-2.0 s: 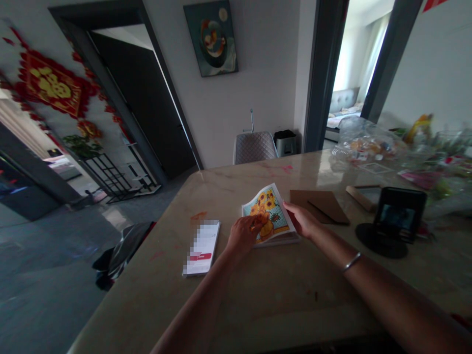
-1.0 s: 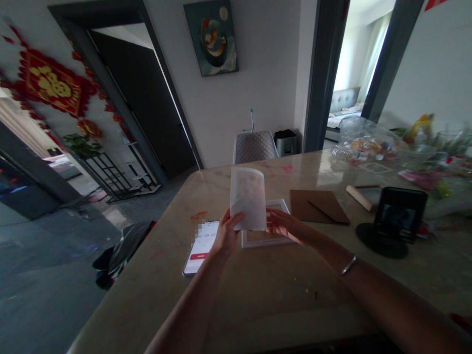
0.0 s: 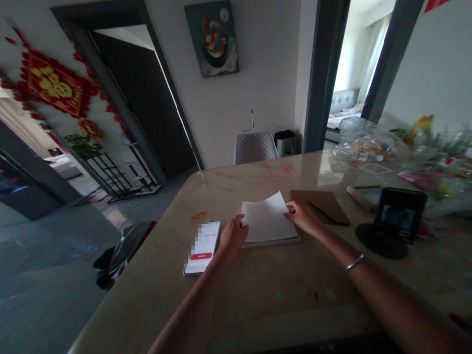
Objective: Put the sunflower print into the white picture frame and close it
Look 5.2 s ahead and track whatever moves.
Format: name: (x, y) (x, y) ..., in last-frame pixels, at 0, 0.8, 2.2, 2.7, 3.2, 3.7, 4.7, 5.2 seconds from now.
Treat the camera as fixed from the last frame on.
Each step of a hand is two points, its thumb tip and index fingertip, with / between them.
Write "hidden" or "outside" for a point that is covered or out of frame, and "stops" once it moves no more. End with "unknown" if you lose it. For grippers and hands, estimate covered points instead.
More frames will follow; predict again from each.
left hand: (246, 226)/(243, 215) (246, 226)/(246, 221) (247, 225)/(250, 217) (251, 222)/(250, 214) (263, 239)/(256, 220) (261, 241)/(252, 219) (259, 215)/(260, 206) (257, 214)/(256, 206)
right hand: (284, 214)/(284, 207) (287, 214)/(286, 211) (291, 216)/(278, 213) (291, 216)/(278, 211) (278, 238)/(273, 213) (282, 238)/(278, 210) (266, 213)/(265, 203) (270, 211)/(273, 200)

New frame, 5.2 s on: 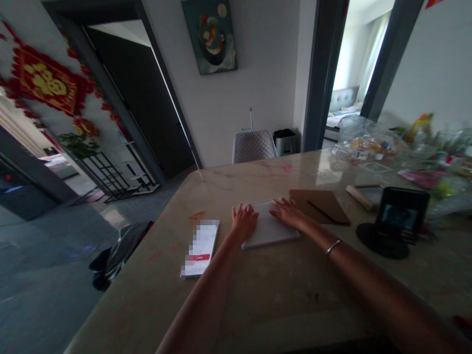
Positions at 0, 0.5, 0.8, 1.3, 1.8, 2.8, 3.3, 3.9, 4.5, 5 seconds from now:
brown backing board with stand: (318, 206) (318, 206) (318, 206) (318, 206) (317, 207) (275, 218) (271, 223) stops
left hand: (256, 214)/(255, 207) (248, 217)/(248, 207) (240, 223)/(244, 214) (242, 225)/(242, 214) (240, 221)/(239, 217) (240, 223)/(242, 224) (243, 223)/(246, 226) stops
right hand: (269, 211)/(273, 200) (279, 212)/(277, 202) (290, 218)/(279, 202) (294, 213)/(291, 198) (315, 204)/(316, 198) (278, 216)/(273, 213) (273, 220)/(268, 218) stops

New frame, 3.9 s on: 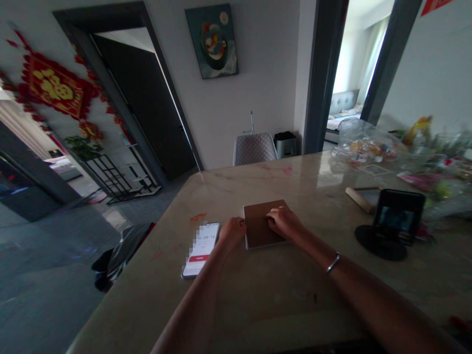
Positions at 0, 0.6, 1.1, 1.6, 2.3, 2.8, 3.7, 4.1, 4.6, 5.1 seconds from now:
left hand: (242, 224)/(246, 223) (244, 223)/(246, 225) (245, 224)/(245, 225) (246, 226)/(245, 226) (249, 222)/(243, 214) (250, 216)/(248, 210) (261, 219)/(258, 210) (256, 219)/(253, 209) (284, 239)/(275, 219) (277, 244)/(263, 215)
right hand: (270, 220)/(266, 218) (270, 221)/(265, 218) (270, 219)/(265, 218) (269, 220)/(264, 218) (268, 222)/(264, 219) (275, 213)/(272, 207) (272, 216)/(269, 209) (283, 210)/(278, 199) (292, 226)/(282, 207) (286, 239)/(281, 209)

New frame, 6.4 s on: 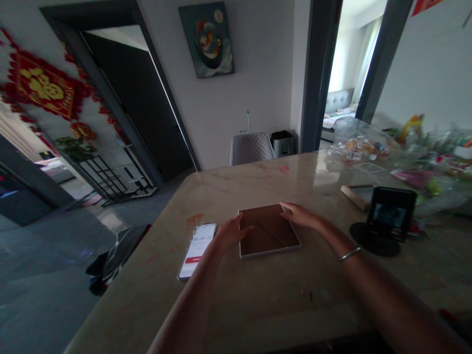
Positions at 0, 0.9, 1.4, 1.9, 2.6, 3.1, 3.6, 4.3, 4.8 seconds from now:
sunflower print: hidden hidden hidden hidden hidden hidden hidden (280, 207) (267, 220)
white picture frame: (268, 230) (267, 220) (263, 215) (267, 221) (266, 221) (266, 221) (257, 216) (281, 207) (268, 220)
brown backing board with stand: (268, 229) (267, 219) (263, 214) (266, 220) (266, 220) (265, 220) (258, 215) hidden hidden
left hand: (252, 228)/(243, 215) (249, 216)/(244, 210) (240, 212)/(240, 205) (247, 221)/(241, 211) (239, 215)/(234, 194) (247, 220)/(235, 204) (242, 207)/(248, 207) (264, 216)/(264, 207) unknown
right hand: (281, 215)/(278, 204) (271, 215)/(272, 206) (270, 213)/(269, 206) (279, 213)/(276, 199) (293, 204)/(286, 182) (281, 210)/(283, 189) (269, 213)/(277, 196) (303, 184)/(283, 195) (279, 204)/(277, 203)

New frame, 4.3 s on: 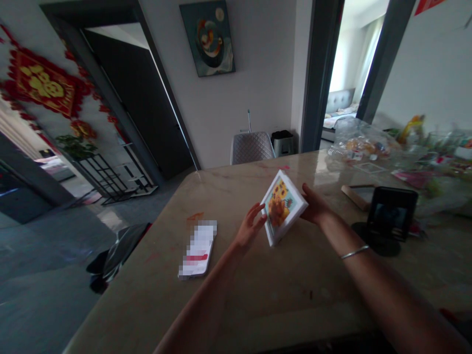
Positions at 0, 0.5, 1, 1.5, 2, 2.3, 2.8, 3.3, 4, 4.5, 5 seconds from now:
sunflower print: (281, 206) (268, 219) (264, 225) (264, 225) (264, 225) (265, 225) (265, 221) (267, 207) (263, 201) hidden hidden
white picture frame: (282, 206) (269, 219) (265, 225) (265, 225) (265, 225) (266, 225) (266, 221) (267, 208) (263, 201) (265, 211) (269, 217)
right hand: (304, 183)/(284, 194) (280, 203)/(278, 203) (279, 194)/(282, 207) (281, 193)/(284, 212) (278, 196)/(281, 214) (281, 210)/(285, 214) (281, 207)/(284, 207) (287, 192)/(286, 186) (269, 210)/(275, 186) (263, 231)/(249, 221) (272, 217)/(270, 208)

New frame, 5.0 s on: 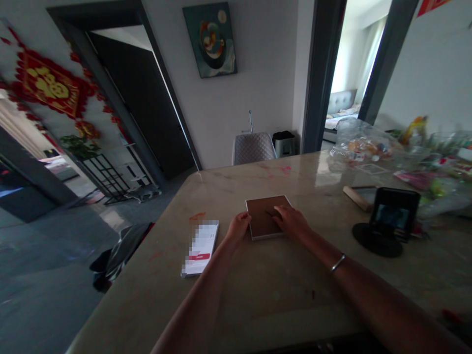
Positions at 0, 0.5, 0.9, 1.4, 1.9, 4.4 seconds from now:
white picture frame: (271, 217) (270, 220) (269, 220) (269, 220) (269, 219) (277, 228)
brown backing board with stand: (271, 216) (270, 219) (269, 219) (269, 219) (269, 217) (277, 227)
right hand: (274, 217)/(272, 208) (276, 219)/(273, 216) (276, 218)/(273, 213) (273, 217)/(272, 213) (275, 215)/(271, 213) (288, 198)/(283, 202)

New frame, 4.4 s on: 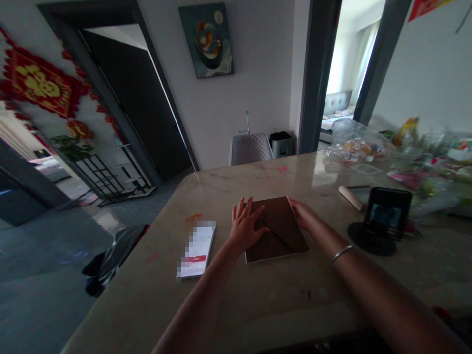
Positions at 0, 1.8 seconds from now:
white picture frame: (274, 229) (260, 229)
brown backing board with stand: (274, 228) (260, 227)
left hand: (271, 232)/(267, 210) (263, 217)/(263, 205)

